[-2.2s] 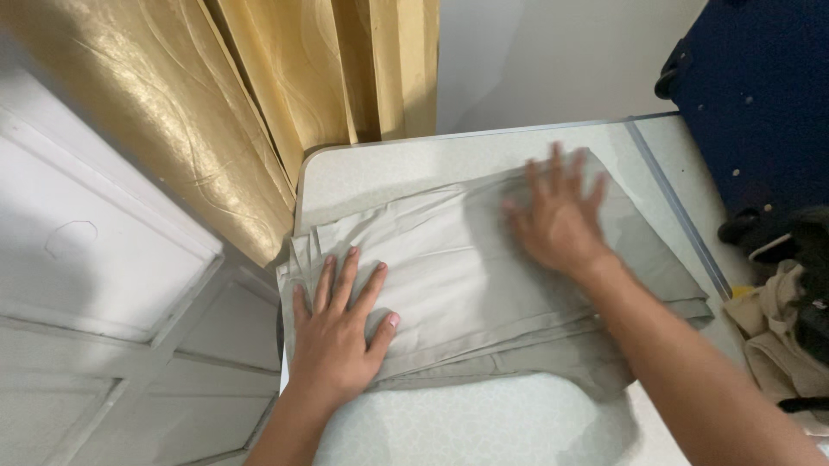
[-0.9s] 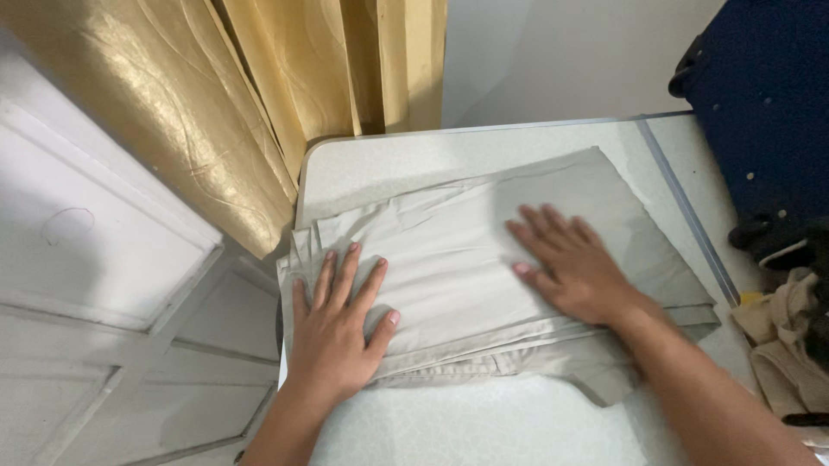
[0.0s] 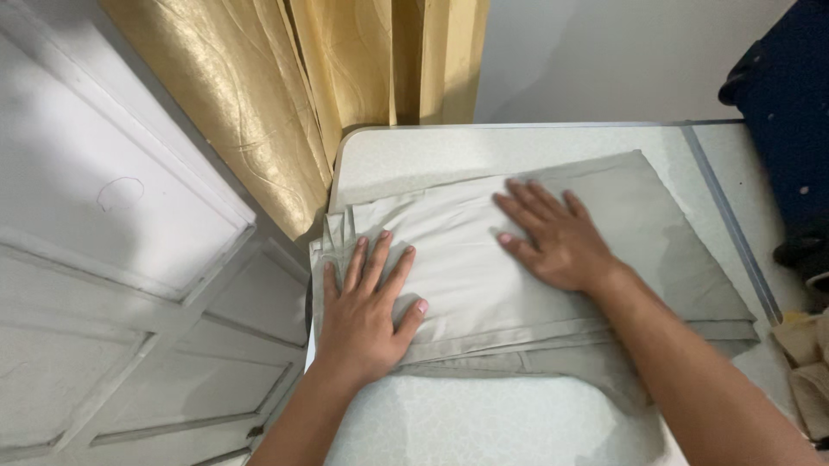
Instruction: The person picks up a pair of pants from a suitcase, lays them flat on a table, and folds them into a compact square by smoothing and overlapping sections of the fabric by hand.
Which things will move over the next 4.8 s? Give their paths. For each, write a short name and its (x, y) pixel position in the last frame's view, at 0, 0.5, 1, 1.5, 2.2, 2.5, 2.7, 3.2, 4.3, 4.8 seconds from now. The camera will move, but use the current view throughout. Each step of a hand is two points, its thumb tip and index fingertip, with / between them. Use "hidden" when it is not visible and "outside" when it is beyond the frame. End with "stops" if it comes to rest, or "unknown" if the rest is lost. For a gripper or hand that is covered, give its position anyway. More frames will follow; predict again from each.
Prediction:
light khaki pants: (525, 276) (525, 276) (525, 276) (525, 276) (532, 277) (534, 279) (533, 279) (556, 276) (606, 270) (570, 343)
left hand: (421, 304)/(408, 251) (424, 306)/(411, 252) (418, 306)/(406, 255) (316, 298)/(298, 302) (359, 300)/(339, 297) (368, 298)/(340, 274) (367, 294)/(329, 277) (415, 276)/(391, 234) (538, 187)/(521, 187) (481, 340)/(461, 326)
right hand: (501, 239)/(499, 195) (527, 222)/(555, 170) (580, 249)/(589, 206) (607, 240)/(625, 202) (606, 241)/(627, 203) (608, 243)/(627, 204) (607, 243)/(626, 205) (603, 245)/(629, 198) (706, 275)/(700, 257) (683, 306)/(691, 277)

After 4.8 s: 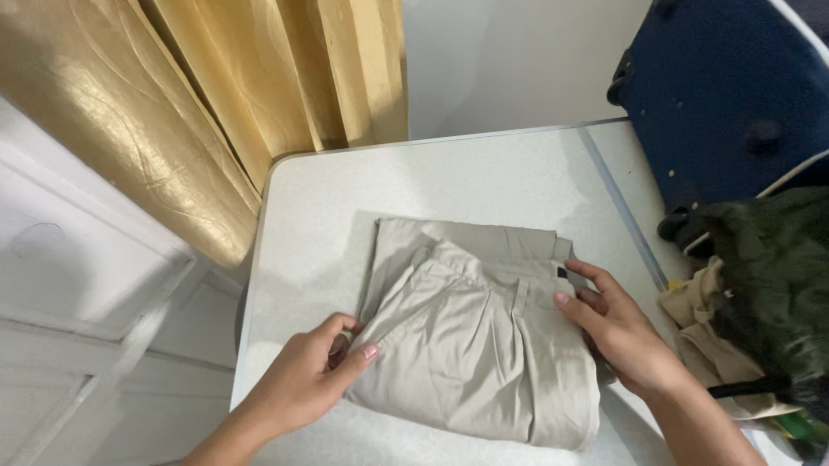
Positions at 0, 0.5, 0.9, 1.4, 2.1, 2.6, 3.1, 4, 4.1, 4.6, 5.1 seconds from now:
light khaki pants: (477, 337) (476, 304) (472, 302) (470, 293) (473, 299) (456, 293) (455, 304) (447, 277) (447, 277) (443, 268) (442, 266)
left hand: (374, 343)/(363, 333) (382, 304)/(364, 310) (375, 305)/(360, 297) (387, 319)/(366, 278) (452, 324)/(461, 273) (470, 345)/(429, 272) (441, 287)/(438, 233) (437, 275)/(417, 228) (434, 272)/(414, 224) (464, 338)/(448, 264) (434, 355)/(453, 251)
right hand: (554, 291)/(570, 264) (540, 248)/(568, 202) (518, 264)/(544, 204) (522, 249)/(530, 215) (506, 330)/(501, 273) (519, 341)/(506, 295) (467, 313)/(455, 260) (486, 319)/(467, 267) (486, 324)/(462, 279) (490, 310)/(470, 270) (493, 307)/(477, 270)

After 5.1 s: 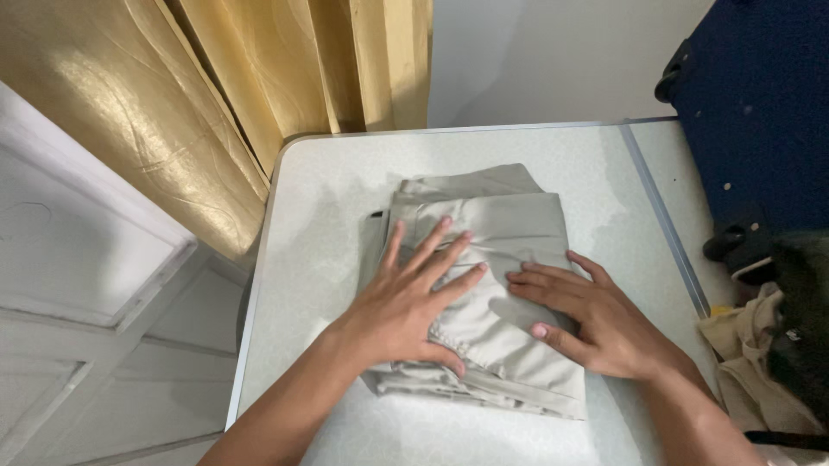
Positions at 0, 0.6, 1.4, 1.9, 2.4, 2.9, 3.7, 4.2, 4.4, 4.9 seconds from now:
light khaki pants: (477, 287) (482, 269) (492, 261) (488, 273) (479, 261) stops
left hand: (460, 380)/(486, 266) (479, 326)/(471, 260) (438, 284)/(447, 244) (476, 334)/(470, 263) (452, 287)/(447, 251) (451, 288)/(448, 234) (442, 272)/(431, 217) (440, 265)/(428, 213) stops
right hand: (528, 332)/(510, 287) (505, 340)/(492, 280) (518, 320)/(536, 267) (506, 337)/(495, 278) (523, 317)/(516, 273) (487, 372)/(467, 307) (534, 326)/(530, 259) (532, 319)/(520, 267) (480, 388)/(454, 328) (491, 380)/(481, 294)

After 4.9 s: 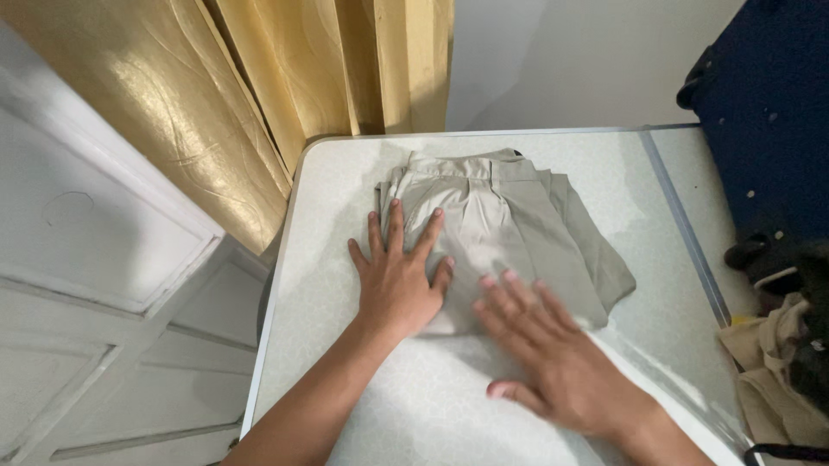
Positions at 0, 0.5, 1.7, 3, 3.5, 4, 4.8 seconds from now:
right hand: (500, 376)/(492, 293) (527, 344)/(537, 264) (525, 351)/(527, 267) (506, 372)/(478, 311) (495, 395)/(460, 327) (523, 365)/(521, 277) (519, 357)/(496, 291)

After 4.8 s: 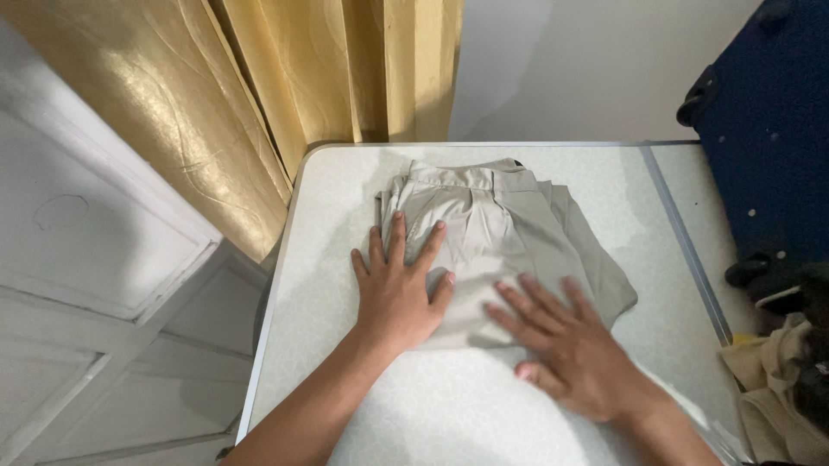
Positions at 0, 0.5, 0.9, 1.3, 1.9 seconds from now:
right hand: (517, 373)/(495, 305) (497, 402)/(470, 324) (515, 375)/(518, 284) (542, 331)/(561, 256) (555, 314)/(581, 254)

